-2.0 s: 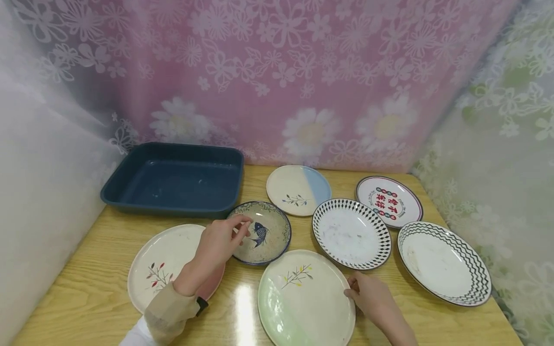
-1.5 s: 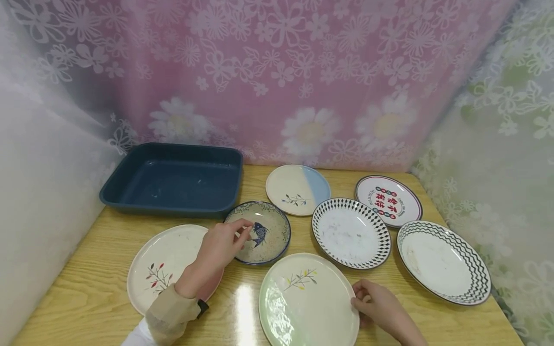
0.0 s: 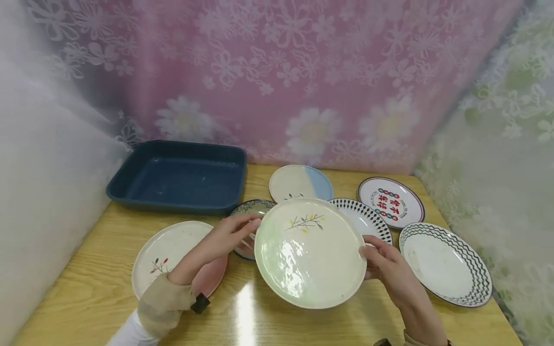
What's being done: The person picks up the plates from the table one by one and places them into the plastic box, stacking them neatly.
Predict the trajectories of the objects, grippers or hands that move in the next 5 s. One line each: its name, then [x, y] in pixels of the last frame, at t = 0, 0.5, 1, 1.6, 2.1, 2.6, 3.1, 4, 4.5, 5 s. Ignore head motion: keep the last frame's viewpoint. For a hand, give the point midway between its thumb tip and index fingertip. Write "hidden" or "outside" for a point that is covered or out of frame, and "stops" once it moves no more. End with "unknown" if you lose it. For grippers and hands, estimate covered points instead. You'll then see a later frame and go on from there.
cream and green plate: [311, 253] [277, 230] [263, 224] [215, 193] [192, 169] [204, 176] [205, 181] [206, 182] stops
left hand: [269, 220] [244, 216] [227, 214] [180, 192] [171, 169] [185, 176] [186, 186] [185, 197] [180, 190] [178, 170]
right hand: [359, 243] [325, 216] [312, 209] [267, 188] [241, 187] stops

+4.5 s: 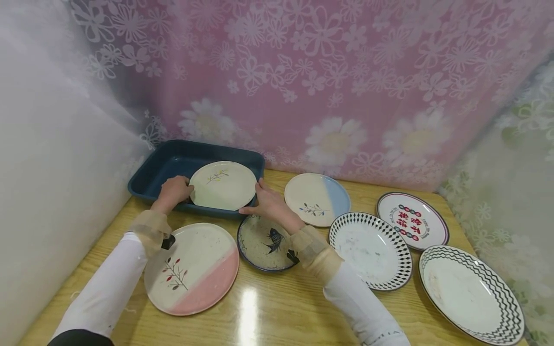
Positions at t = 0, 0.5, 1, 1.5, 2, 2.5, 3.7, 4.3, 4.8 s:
cream and pink plate: [191, 269] [191, 269] [191, 269] [191, 269] [190, 267] [184, 266] [208, 194] [213, 165] [218, 179]
left hand: [196, 191] [196, 171] [187, 189] [168, 247] [165, 247] [155, 244] [176, 190] [187, 168] [193, 175]
right hand: [254, 195] [255, 195] [254, 195] [255, 195] [255, 195] [253, 195] [250, 179] [254, 186] [254, 191]

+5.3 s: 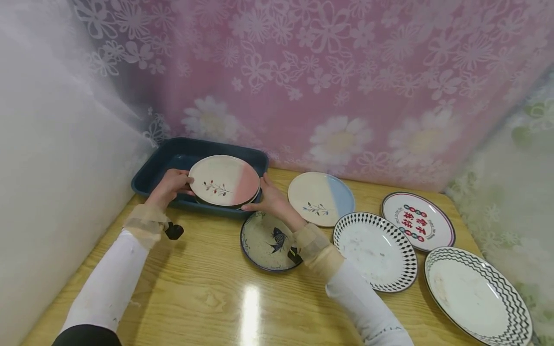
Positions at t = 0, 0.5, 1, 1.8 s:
left hand: [201, 177] [201, 185] [202, 192] [233, 202]

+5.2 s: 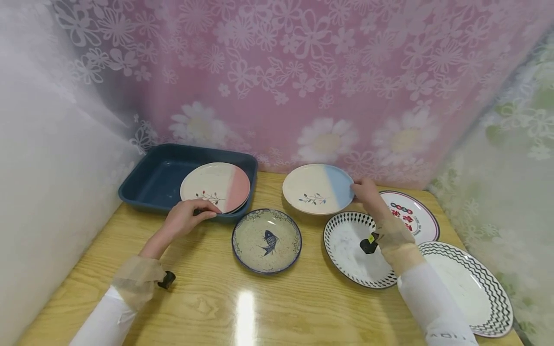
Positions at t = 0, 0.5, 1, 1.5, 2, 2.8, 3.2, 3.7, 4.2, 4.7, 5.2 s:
cream and blue plate: [319, 189] [304, 185] [271, 190] [239, 200] [225, 202] [197, 175] [203, 176] [208, 182] [212, 183] [214, 185] [215, 187]
left hand: [224, 213] [224, 214] [224, 202] [211, 202] [195, 204] [167, 178] [178, 176] [186, 177] [190, 178] [191, 184] [190, 193]
right hand: [355, 184] [343, 184] [314, 187] [285, 189] [272, 191] [248, 197] [244, 197] [245, 197] stops

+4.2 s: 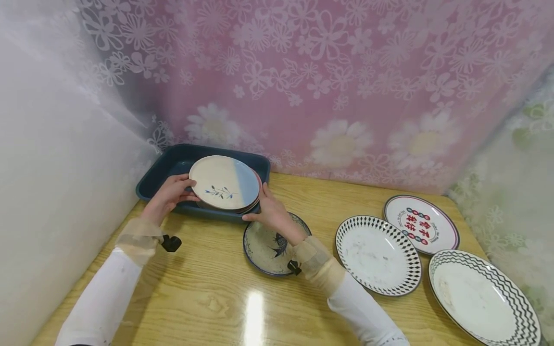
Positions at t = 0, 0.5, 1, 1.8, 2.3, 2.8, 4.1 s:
left hand: [204, 177] [204, 184] [202, 192] [202, 196] [200, 195] [214, 195] [226, 211]
right hand: [257, 198] [258, 201] [258, 200] [258, 201] [258, 201] [258, 201] [344, 180]

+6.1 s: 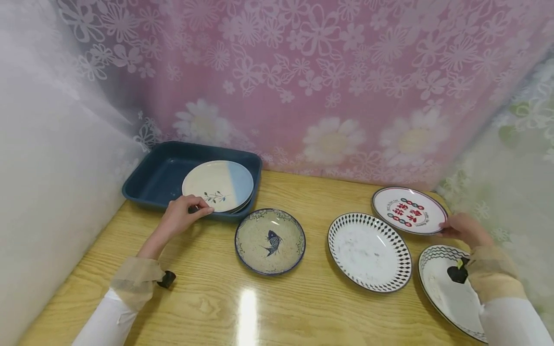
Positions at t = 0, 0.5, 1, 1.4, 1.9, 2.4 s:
white plate with red Chinese characters: hidden hidden hidden [340, 190] [298, 189] [247, 197]
left hand: [217, 212] [217, 211] [217, 212] [217, 212] [216, 204] [208, 189]

